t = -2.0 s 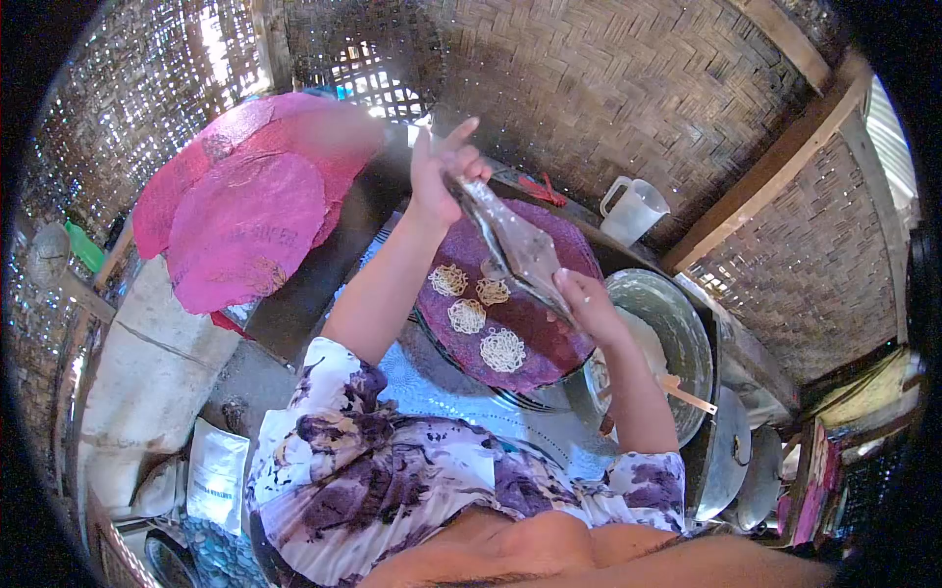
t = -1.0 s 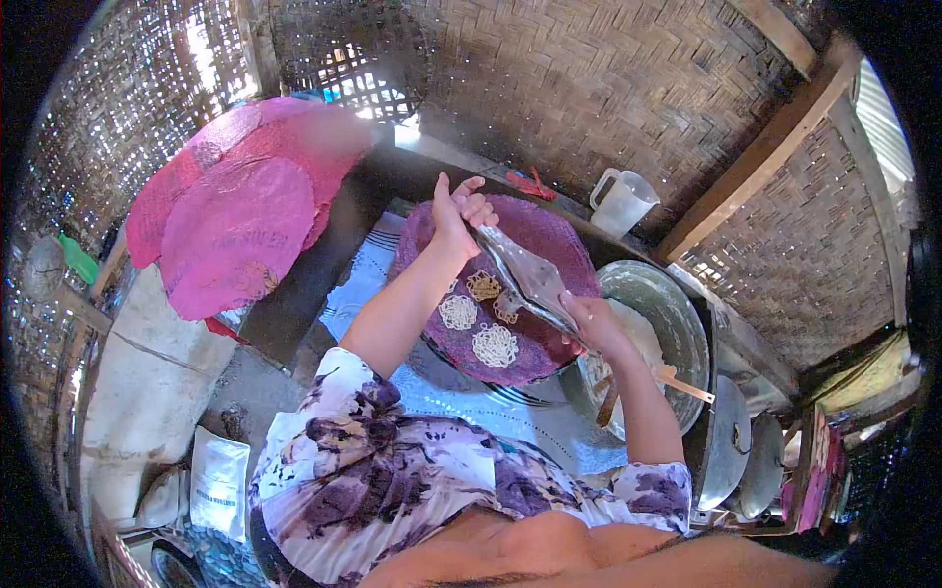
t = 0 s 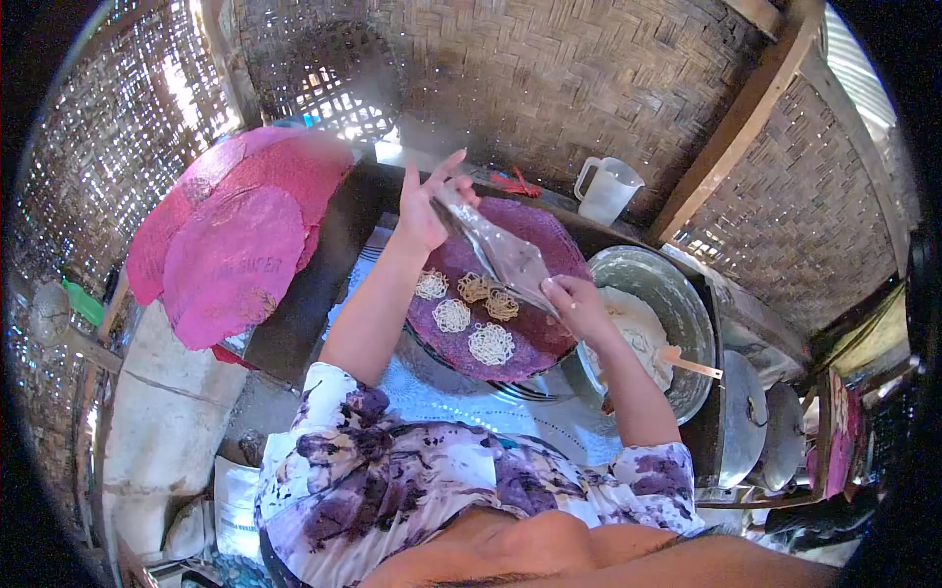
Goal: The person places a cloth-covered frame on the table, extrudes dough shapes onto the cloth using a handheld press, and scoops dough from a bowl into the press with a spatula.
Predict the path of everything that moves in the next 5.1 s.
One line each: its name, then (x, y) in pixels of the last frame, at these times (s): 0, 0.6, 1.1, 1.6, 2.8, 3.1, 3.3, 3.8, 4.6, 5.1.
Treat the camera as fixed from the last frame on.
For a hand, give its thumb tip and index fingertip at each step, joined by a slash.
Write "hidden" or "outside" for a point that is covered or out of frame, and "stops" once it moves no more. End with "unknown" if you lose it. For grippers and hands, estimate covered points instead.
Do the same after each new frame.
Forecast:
dough press barrel with handles: (500, 273) (605, 279) (528, 299) (440, 300) (238, 287) (237, 298) (240, 305) (179, 352) (325, 314) (365, 295)
dough press plunger with wooden handles: (512, 259) (645, 234) (650, 376) (606, 309) (322, 242) (320, 270) (335, 293) (298, 353) (346, 346) (349, 364)
spatula with brown wooden handle: (608, 400) (608, 400) hidden hidden (684, 391) (651, 394) (635, 394) (674, 395) (538, 324) (517, 316)
left hand: (422, 158)/(467, 153) (587, 263)/(586, 250) (510, 307)/(504, 286) (493, 290)/(490, 279) (241, 264)/(261, 249) (254, 272)/(260, 251) (264, 287)/(262, 269) (218, 345)/(204, 313) (336, 326)/(330, 281) (370, 316)/(364, 268)
right hand: (547, 282)/(544, 296) (637, 227)/(661, 189) (687, 369)/(714, 324) (649, 362)/(676, 347) (676, 396)/(669, 382) (646, 398)/(644, 391) (633, 397)/(635, 391) (677, 398)/(674, 401) (554, 357)/(557, 351) (523, 332)/(534, 330)

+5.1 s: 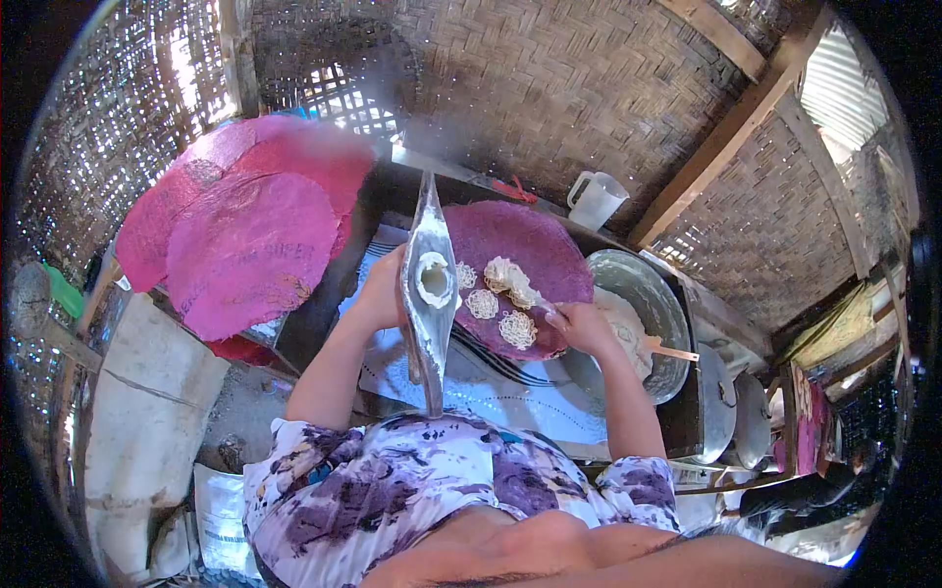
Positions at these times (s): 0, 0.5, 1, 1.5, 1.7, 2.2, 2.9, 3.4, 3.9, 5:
dough press barrel with handles: (431, 279) (439, 274) (443, 270) (451, 266) stops
spatula with brown wooden handle: (542, 304) (553, 310) (553, 311) (578, 314) (585, 314) (608, 329) (583, 360) (561, 355) (569, 340) (598, 343)
large white dough rosette: (517, 329) (517, 329) (517, 329) (517, 329) (517, 329) (517, 329) (517, 329) (516, 331) (533, 324) (576, 301)
small white dough rosette: (497, 278) (504, 283) (504, 283) (531, 286) (542, 283) (562, 295) hidden hidden hidden hidden
small white dough rosette: (523, 295) (525, 297) (522, 294) (542, 294) (552, 291) (573, 301) hidden hidden hidden hidden
left hand: (438, 298)/(428, 255) (446, 292)/(439, 250) (448, 293)/(443, 247) (450, 290)/(448, 246) stops
right hand: (551, 317)/(556, 316) (571, 330)/(572, 325) (568, 325)/(569, 319) (594, 334)/(596, 332) (604, 336)/(607, 338) (627, 354)/(624, 354) (608, 382)/(602, 371) (578, 372)/(577, 362) (586, 364)/(583, 355) (612, 367)/(602, 371)

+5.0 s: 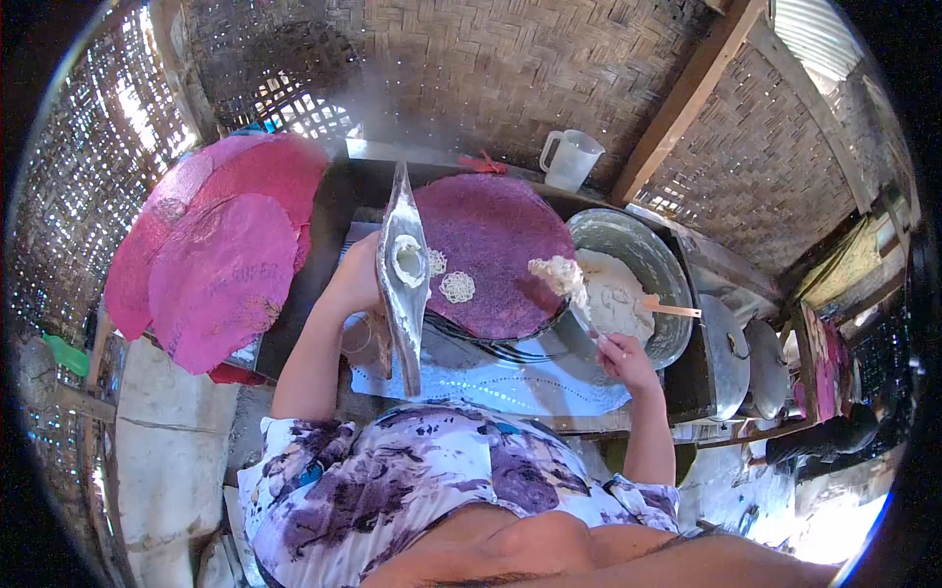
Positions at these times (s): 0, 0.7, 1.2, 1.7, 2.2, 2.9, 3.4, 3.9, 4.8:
dough press barrel with handles: (406, 262) (422, 278) (404, 267) (440, 277) (387, 263) (403, 264) (409, 270) (415, 262) (448, 220)
dough press plunger with wooden handles: (381, 344) (380, 350) (381, 342) (393, 344) (386, 331) (363, 337) (371, 347) (374, 336) (453, 292)
spatula with brown wooden handle: (583, 316) (523, 272) (501, 268) (541, 275) (512, 234) (515, 262) (536, 282) (512, 252) (529, 266)
large white dough rosette: (553, 273) (429, 280) hidden hidden hidden hidden hidden hidden hidden
left hand: (410, 284)/(403, 243) (426, 288)/(425, 253) (414, 280)/(418, 252) (440, 285)/(432, 258) (408, 262)/(417, 224) (404, 274)/(394, 244) (417, 282)/(419, 255) (413, 268)/(408, 244) (443, 198)/(465, 199)
right hand: (601, 341)/(592, 345) (574, 287)/(555, 254) (556, 285)/(539, 260) (510, 298)/(501, 280) (538, 253)/(544, 230) (558, 279)/(549, 257) (482, 302)/(461, 273) (541, 263)/(521, 245) (557, 295)/(562, 281)

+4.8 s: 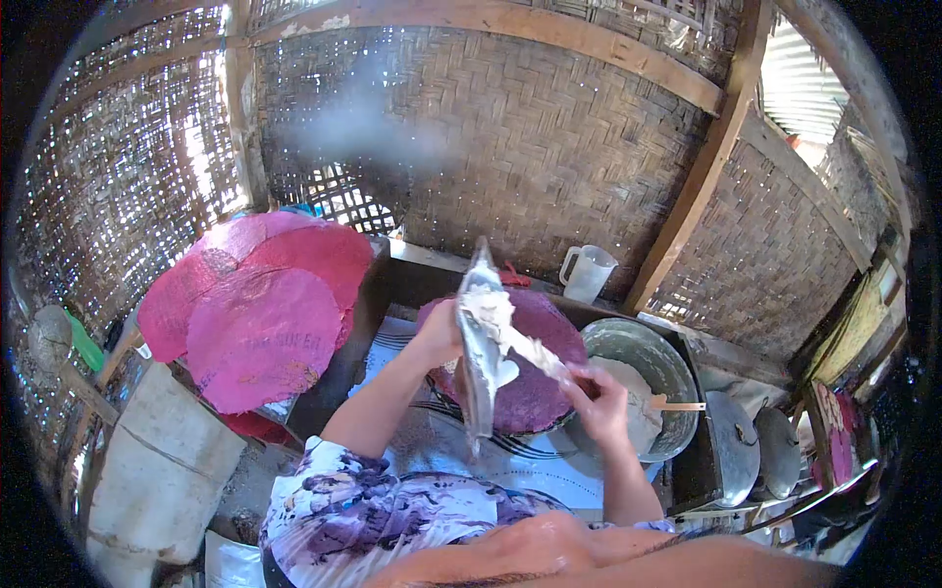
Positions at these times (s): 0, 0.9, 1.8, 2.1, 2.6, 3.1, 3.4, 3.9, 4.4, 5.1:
dough press barrel with handles: (481, 320) (502, 326) (481, 347) (494, 344) (517, 349) (518, 351) (529, 365) (528, 378) (525, 364) (526, 375)
dough press plunger with wooden handles: (480, 379) (494, 387) (580, 368) (569, 342) (546, 328) (573, 333) (567, 344) (556, 359) (546, 348) (548, 364)
spatula with brown wooden handle: (545, 362) (554, 387) hidden hidden hidden hidden hidden hidden hidden hidden
left hand: (479, 302)/(496, 304) (510, 324)/(519, 313) (501, 364)/(520, 335) (494, 311)/(517, 326) (521, 382)/(531, 333) (492, 286)/(544, 237) (489, 268)/(528, 274) (480, 291)/(497, 307) (473, 278)/(486, 296) (477, 292)/(490, 313)
right hand: (566, 385)/(571, 374) (567, 404)/(574, 389) (604, 377)/(552, 363) (554, 368)/(585, 300) (533, 384)/(555, 316) (626, 386)/(567, 402) (606, 364)/(571, 398) (591, 381)/(575, 410) (579, 373)/(569, 400) (581, 390)/(573, 412)

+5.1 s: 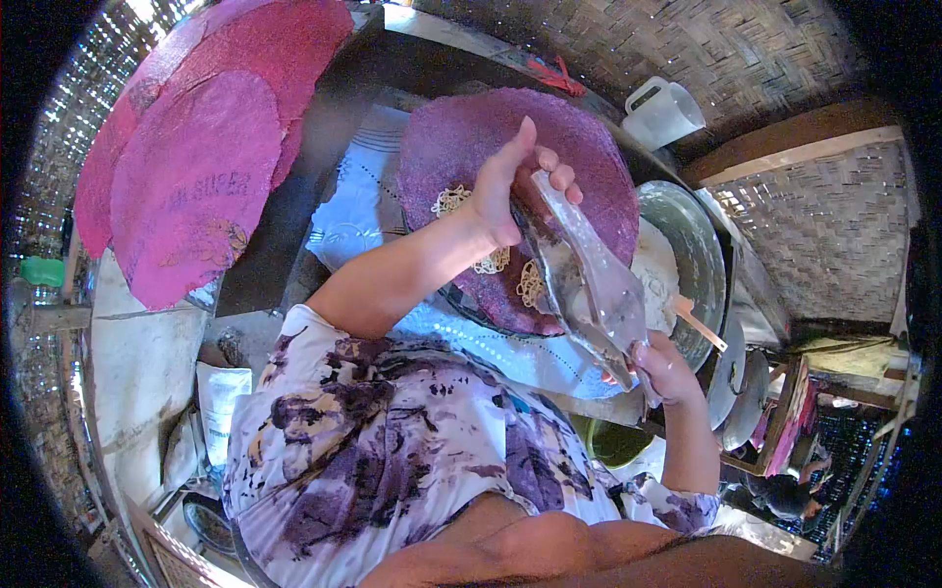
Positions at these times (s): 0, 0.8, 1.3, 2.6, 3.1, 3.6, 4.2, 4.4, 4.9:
dough press barrel with handles: (567, 294) (638, 262) (552, 209) (409, 236) (423, 242) (547, 237) (559, 289) (560, 284) (549, 281)
dough press plunger with wooden handles: (608, 291) (697, 266) (606, 204) (371, 193) (380, 203) (607, 234) (618, 278) (608, 277) (590, 276)
loose white dough rosette: (536, 285) (536, 285) (536, 285) (544, 253) (577, 268) hidden hidden hidden hidden
left hand: (519, 117)/(536, 166) (575, 157)/(616, 174) (569, 238)/(570, 177) (397, 184)/(441, 196) (420, 221)/(434, 190) (554, 259)/(555, 207) (515, 90)/(573, 139) (503, 102)/(538, 154) (478, 100)/(506, 159)
right hand: (637, 351)/(608, 349) (701, 370)/(661, 324) (641, 311)/(593, 261) (552, 253)/(558, 244) (592, 273)/(594, 258) (636, 356)/(599, 298) (650, 320)/(602, 331) (642, 318)/(605, 333) (624, 322)/(590, 345)

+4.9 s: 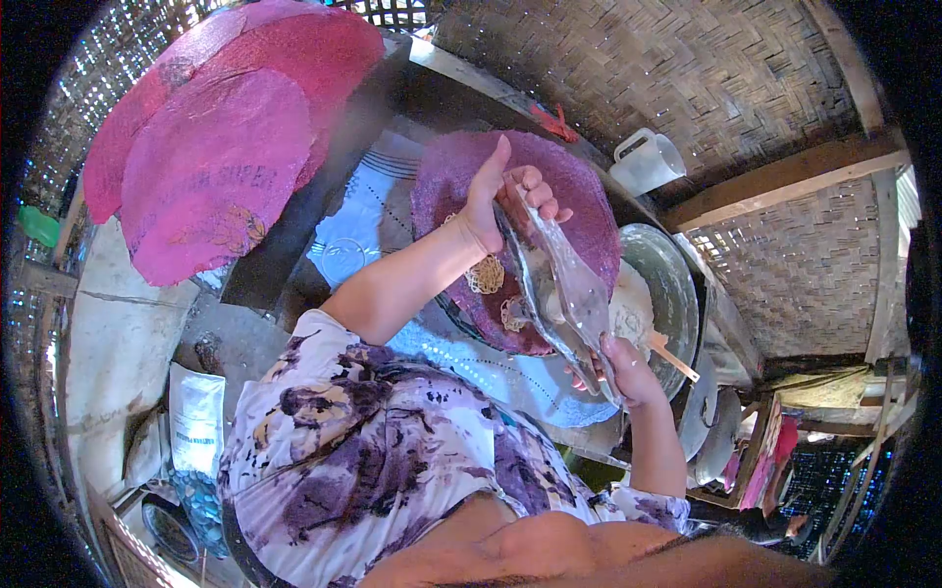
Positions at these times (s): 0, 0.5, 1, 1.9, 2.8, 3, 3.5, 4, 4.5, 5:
dough press barrel with handles: (545, 294) (550, 309) (576, 284) (585, 291) (580, 294) (595, 270) (566, 266) (554, 260) (562, 271) (565, 237)
dough press plunger with wooden handles: (580, 291) (585, 310) (616, 280) (613, 289) (607, 292) (622, 265) (592, 254) (578, 251) (587, 260) (589, 225)
left hand: (499, 136)/(518, 186) (517, 158)/(527, 210) (552, 96)/(600, 142) (560, 142)/(590, 175) (562, 143)/(588, 179) (579, 107)/(630, 136) (528, 111)/(570, 131) (506, 113)/(548, 136) (520, 126)/(556, 149) (521, 70)/(580, 81)
right hand: (608, 334)/(575, 358) (610, 353)/(585, 376) (638, 335)/(593, 345) (631, 324)/(607, 346) (623, 333)/(601, 351) (641, 312)/(611, 320) (616, 285)/(588, 311) (605, 284)/(583, 312) (611, 297)/(598, 324) (610, 266)/(588, 285)

